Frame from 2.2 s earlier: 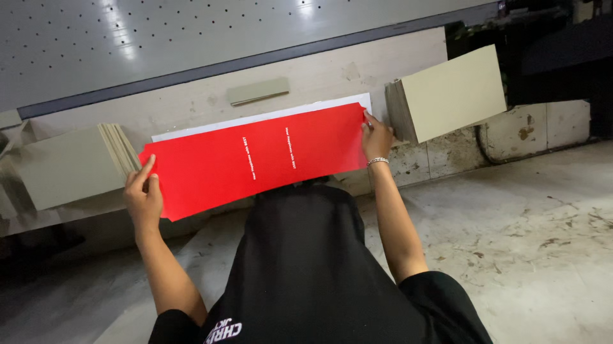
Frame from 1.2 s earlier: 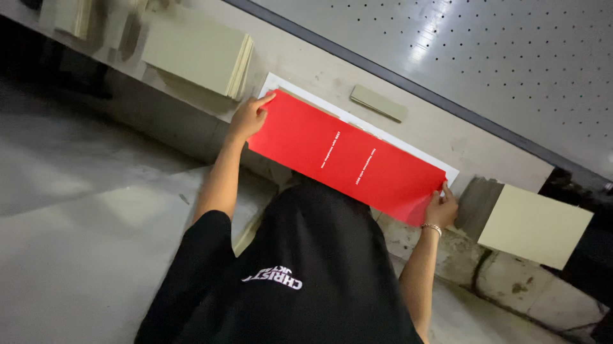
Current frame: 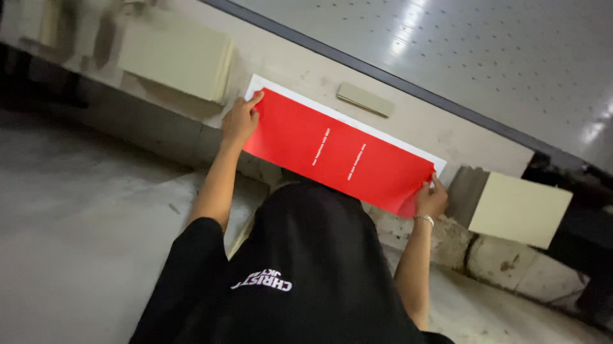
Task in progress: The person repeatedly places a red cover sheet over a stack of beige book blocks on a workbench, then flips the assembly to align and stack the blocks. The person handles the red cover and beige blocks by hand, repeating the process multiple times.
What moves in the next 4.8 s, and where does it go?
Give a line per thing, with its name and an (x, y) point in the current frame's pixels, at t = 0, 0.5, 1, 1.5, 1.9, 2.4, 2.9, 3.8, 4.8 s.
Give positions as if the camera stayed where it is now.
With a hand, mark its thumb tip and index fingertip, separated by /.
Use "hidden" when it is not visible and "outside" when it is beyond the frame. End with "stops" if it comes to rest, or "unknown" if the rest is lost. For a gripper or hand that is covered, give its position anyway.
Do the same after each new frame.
red cover sheet with white text: (338, 154) (342, 154) (341, 152) (342, 154) (339, 155) (341, 153) (340, 150) (361, 124) outside
left hand: (256, 115)/(264, 95) (270, 114)/(270, 92) (271, 113)/(271, 91) (326, 135)/(326, 113) (301, 118)/(294, 95) (295, 115)/(287, 92) (322, 175)/(340, 173) (273, 94)/(269, 84) (308, 136)/(300, 136)
right hand: (426, 182)/(434, 172) (304, 144)/(318, 120) (410, 166)/(433, 153) (415, 167)/(435, 154) (315, 135)/(327, 119) (413, 165)/(435, 154) (350, 194)/(341, 167) (467, 176)/(471, 166) (402, 169)/(397, 173)

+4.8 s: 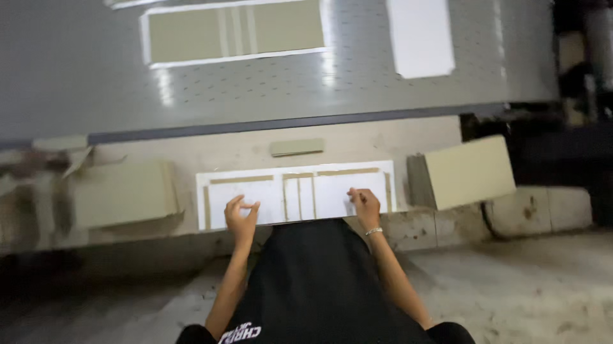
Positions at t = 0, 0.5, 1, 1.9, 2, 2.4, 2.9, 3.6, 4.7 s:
beige cardboard panel: (469, 172) (469, 172) (429, 184) (352, 197) stops
beige cardboard panel: (120, 193) (120, 193) (120, 193) (120, 193) (120, 193) (120, 193) (115, 198) (236, 217) (241, 208)
left hand: (258, 202)/(250, 206) (273, 195)/(270, 195) (280, 198)/(278, 198) (259, 207)/(256, 208) (255, 207)/(253, 206) (182, 205)/(171, 220) (130, 221)/(128, 219) (255, 239)/(266, 234) (273, 217)/(272, 200)
right hand: (350, 189)/(349, 193) (442, 194)/(477, 179) (413, 217)/(419, 195) (352, 220)/(342, 202) (351, 218)/(342, 200) (348, 228)/(341, 204) (347, 231)/(339, 206) (343, 232)/(338, 203) (311, 207)/(313, 184)

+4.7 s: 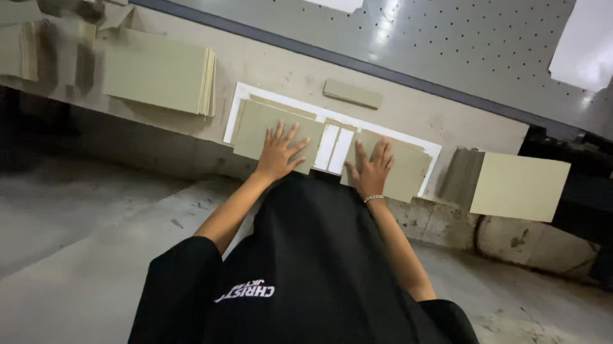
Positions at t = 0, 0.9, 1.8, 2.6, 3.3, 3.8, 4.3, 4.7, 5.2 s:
red cover sheet with white text: (586, 40) (586, 40) (586, 40) (586, 40) (586, 40) (586, 40) (586, 40) outside outside
narrow beige cardboard strip: (352, 94) (346, 91) (330, 138) (330, 145) (335, 149) stops
left hand: (306, 158)/(311, 140) (332, 109)/(329, 93) (326, 165)/(329, 144) (329, 161)/(331, 147) (335, 155)/(338, 135) (318, 156)/(315, 139) (323, 132)/(323, 118) (314, 139)/(312, 126) (309, 143)/(308, 133)
right hand: (346, 162)/(358, 140) (355, 104)/(358, 85) (335, 172)/(347, 153) (342, 158)/(346, 151) (355, 136)/(381, 111) (372, 47)/(400, 12) (359, 35)/outside (392, 2)/outside outside

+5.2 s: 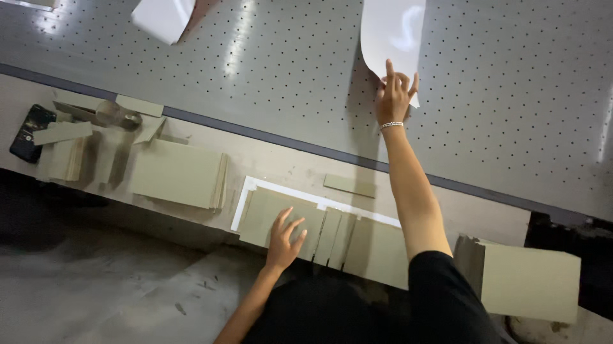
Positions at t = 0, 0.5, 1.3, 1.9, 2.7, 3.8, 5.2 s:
red cover sheet with white text: (393, 38) (352, 199) (375, 306) (385, 297) (383, 292) (304, 276) (293, 273)
left hand: (305, 231)/(305, 220) (295, 153)/(299, 145) (242, 200)/(244, 191) (249, 211)/(257, 196) (249, 214)/(258, 198) (243, 210)/(250, 190) (240, 213)/(252, 194)
right hand: (388, 85)/(389, 60) (430, 171)/(433, 173) (435, 240)/(439, 243) (423, 249)/(431, 241) (422, 249)/(430, 239) stops

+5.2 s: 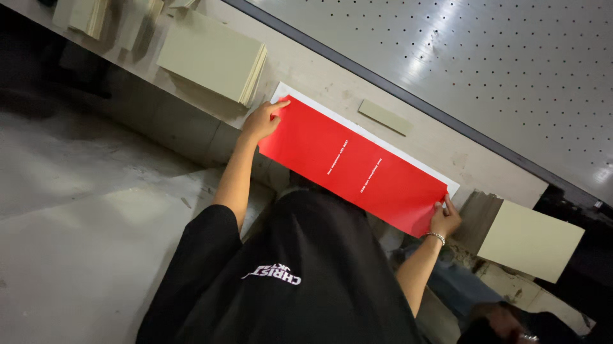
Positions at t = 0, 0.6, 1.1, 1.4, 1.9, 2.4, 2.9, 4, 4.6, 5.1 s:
red cover sheet with white text: (353, 165) (361, 165) (368, 163) (366, 164) (368, 166) (369, 166) (364, 172) (396, 144) outside outside
beige cardboard panel: hidden hidden hidden hidden hidden hidden hidden (454, 178) (455, 17) (455, 17)
beige cardboard panel: hidden hidden hidden hidden hidden hidden hidden (338, 119) outside outside
narrow beige cardboard strip: hidden hidden hidden hidden hidden hidden hidden (388, 141) outside outside
narrow beige cardboard strip: hidden hidden hidden hidden hidden hidden hidden (404, 149) outside outside
left hand: (276, 121)/(291, 104) (287, 117)/(294, 102) (307, 122)/(301, 97) (340, 142)/(336, 118) (328, 131)/(326, 107) (327, 135)/(326, 109) (346, 196)/(361, 172) (299, 99)/(296, 91) (333, 25)/outside (334, 149)/(327, 157)
right hand: (438, 201)/(449, 193) (443, 202)/(452, 196) (371, 157)/(383, 143) (432, 184)/(453, 175) (399, 171)/(417, 161) (404, 180)/(429, 168) (345, 203)/(364, 176) (484, 193)/(494, 192) (501, 94)/(497, 115) (431, 210)/(422, 208)

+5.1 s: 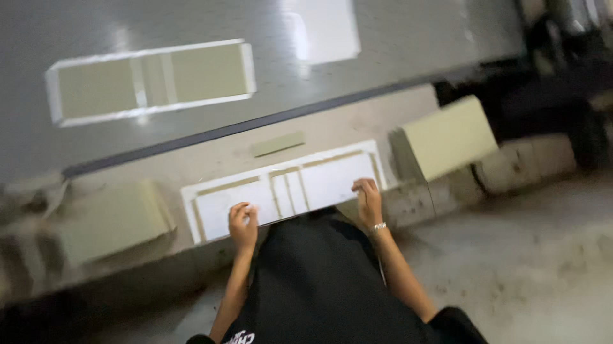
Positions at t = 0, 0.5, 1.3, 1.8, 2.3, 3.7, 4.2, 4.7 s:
beige cardboard panel: (449, 138) (449, 138) (463, 133) (377, 167) (341, 184) (341, 184) (350, 178) (451, 144)
left hand: (253, 206)/(254, 217) (260, 186)/(262, 190) (257, 197)/(260, 200) (256, 199)/(260, 203) (253, 209)/(256, 213) (307, 201)/(301, 194) (316, 206)/(304, 192) (323, 224)/(312, 197)
right hand: (360, 184)/(353, 189) (426, 176)/(435, 150) (469, 167)/(466, 151) (360, 194)/(343, 190) (316, 209)/(306, 203) (360, 184)/(374, 175) (378, 172)/(389, 164) (430, 144)/(466, 150)

